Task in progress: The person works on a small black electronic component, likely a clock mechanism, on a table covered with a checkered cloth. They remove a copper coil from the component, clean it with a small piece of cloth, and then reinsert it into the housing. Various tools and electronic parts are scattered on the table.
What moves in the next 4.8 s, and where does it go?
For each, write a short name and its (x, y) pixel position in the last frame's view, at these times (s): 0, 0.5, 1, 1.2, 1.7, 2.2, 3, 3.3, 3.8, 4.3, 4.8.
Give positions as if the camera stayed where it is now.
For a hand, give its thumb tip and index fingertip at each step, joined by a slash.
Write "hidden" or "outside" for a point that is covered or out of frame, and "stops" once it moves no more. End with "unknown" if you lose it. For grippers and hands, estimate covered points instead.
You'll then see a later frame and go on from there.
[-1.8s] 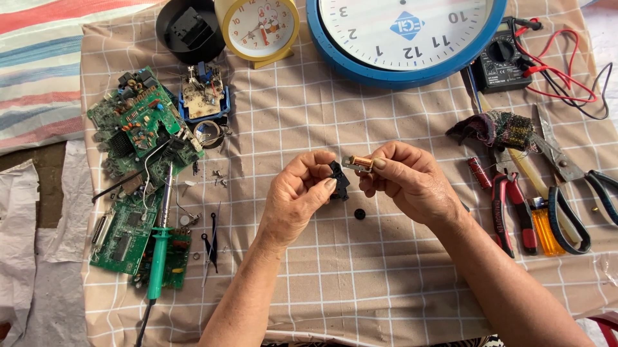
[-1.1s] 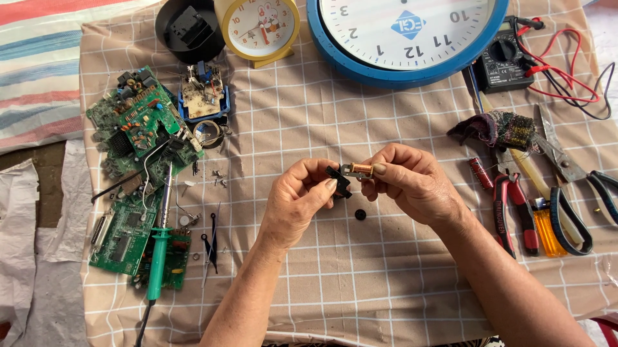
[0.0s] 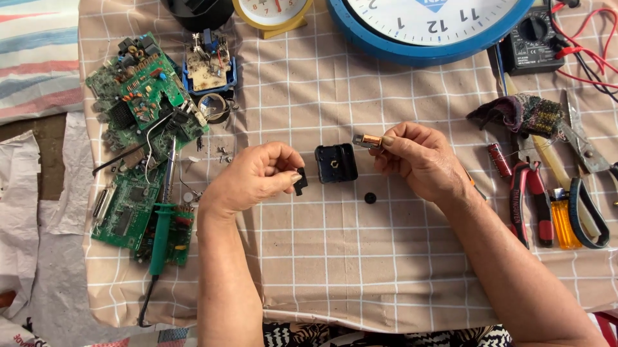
small flat black plastic plate: (300, 180) (308, 181) hidden hidden hidden (305, 179) (322, 189) stops
left hand: (298, 177)/(304, 167) (304, 179)/(306, 160) (335, 189)/(326, 136) (333, 190)/(324, 138) (333, 191)/(325, 137) (307, 194)/(298, 168) (309, 186)/(315, 158) (315, 190)/(321, 154) (338, 173)/(310, 131) (357, 189)/(322, 141) (343, 192)/(328, 140)
right hand: (386, 139)/(386, 144) (384, 140)/(384, 145) (379, 140)/(380, 147) (381, 137)/(382, 145) (381, 144)/(388, 141) (380, 142)/(386, 143) (386, 139)/(389, 139) (390, 135)/(392, 135) (385, 144)/(387, 127) (374, 155)/(376, 131) (372, 154)/(373, 138)

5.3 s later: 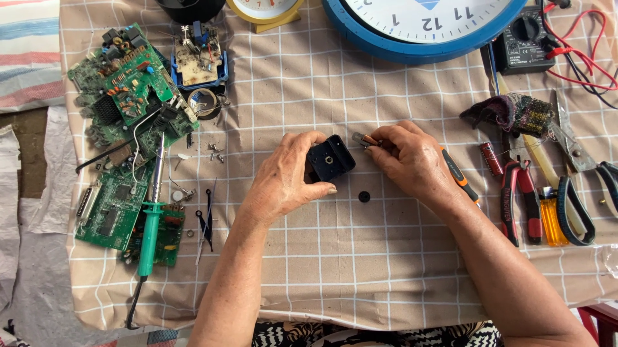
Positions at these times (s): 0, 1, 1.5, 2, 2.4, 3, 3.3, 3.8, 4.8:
copper coil on metal core: (366, 141) (323, 144) stops
left hand: (333, 192)/(322, 137) (321, 186)/(315, 133) stops
right hand: (369, 149)/(371, 135) (335, 149)/(327, 137) (330, 149)/(320, 136) (332, 150)/(324, 133) (335, 146)/(328, 133) (336, 147)/(330, 135) stops

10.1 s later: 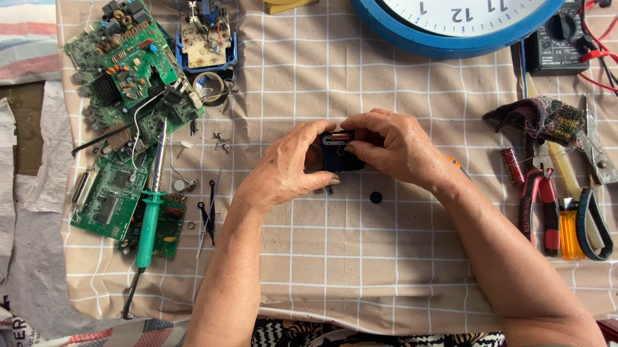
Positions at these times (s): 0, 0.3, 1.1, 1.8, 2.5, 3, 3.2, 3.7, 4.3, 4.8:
right hand: (350, 146)/(343, 129) (349, 142)/(341, 129) (375, 120)/(372, 116) (347, 135)/(341, 126) (342, 138)/(337, 128) (349, 145)/(342, 128) (349, 145)/(342, 128) (348, 146)/(344, 131) (348, 145)/(346, 130) (347, 151)/(344, 136)

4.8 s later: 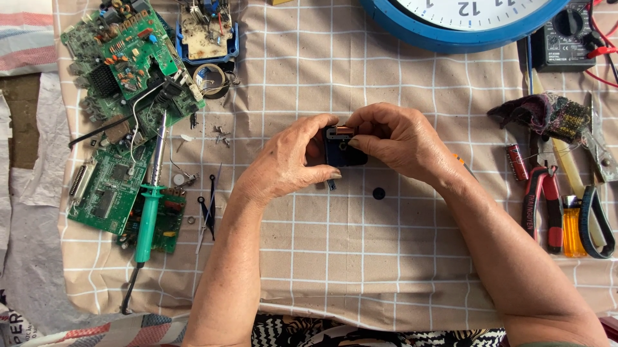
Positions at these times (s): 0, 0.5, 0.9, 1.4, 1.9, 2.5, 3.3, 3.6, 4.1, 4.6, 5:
right hand: (349, 144)/(346, 129) (348, 145)/(345, 129) (349, 146)/(345, 130) (350, 146)/(345, 129) (351, 148)/(346, 127) (351, 142)/(347, 125) (364, 126)/(359, 122) (359, 138)/(355, 122) (358, 143)/(354, 124) (360, 140)/(355, 124) (360, 139)/(354, 124)

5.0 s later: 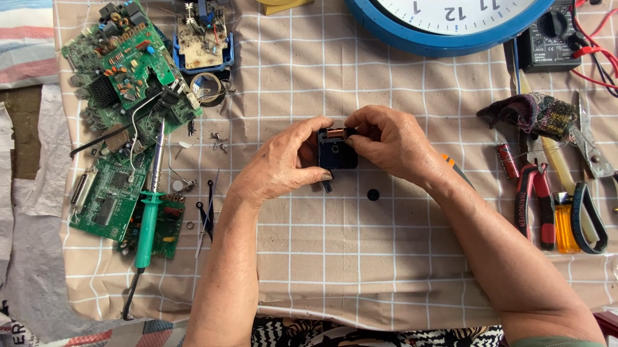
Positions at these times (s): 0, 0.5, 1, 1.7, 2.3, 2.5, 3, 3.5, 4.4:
copper coil on metal core: (332, 135) (333, 136) (334, 136) (333, 135) (324, 131) (303, 119) (287, 112) (295, 117) (337, 148)
black square clock mechanism housing: (337, 148) (337, 150) (339, 149) (339, 150) (333, 144) (312, 133) (298, 125) (304, 132) (340, 163)
small flat black plastic plate: (326, 186) (326, 186) (326, 186) (326, 186) (326, 186) (326, 186) (320, 179) (317, 192) (348, 160)
left hand: (328, 178)/(329, 120) (329, 181)/(327, 121) (328, 156)/(328, 123) (321, 137)/(324, 124) (311, 138)/(314, 122) (289, 127)/(290, 112) (276, 119)/(276, 104) (280, 125)/(282, 109) (325, 154)/(328, 138)
right hand: (354, 142)/(347, 128) (358, 137)/(350, 129) (358, 136)/(352, 128) (356, 138)/(352, 128) (363, 135)/(356, 127) (364, 133)/(358, 126) (319, 193)/(324, 166) (337, 190)/(327, 183) (368, 152)/(364, 151)

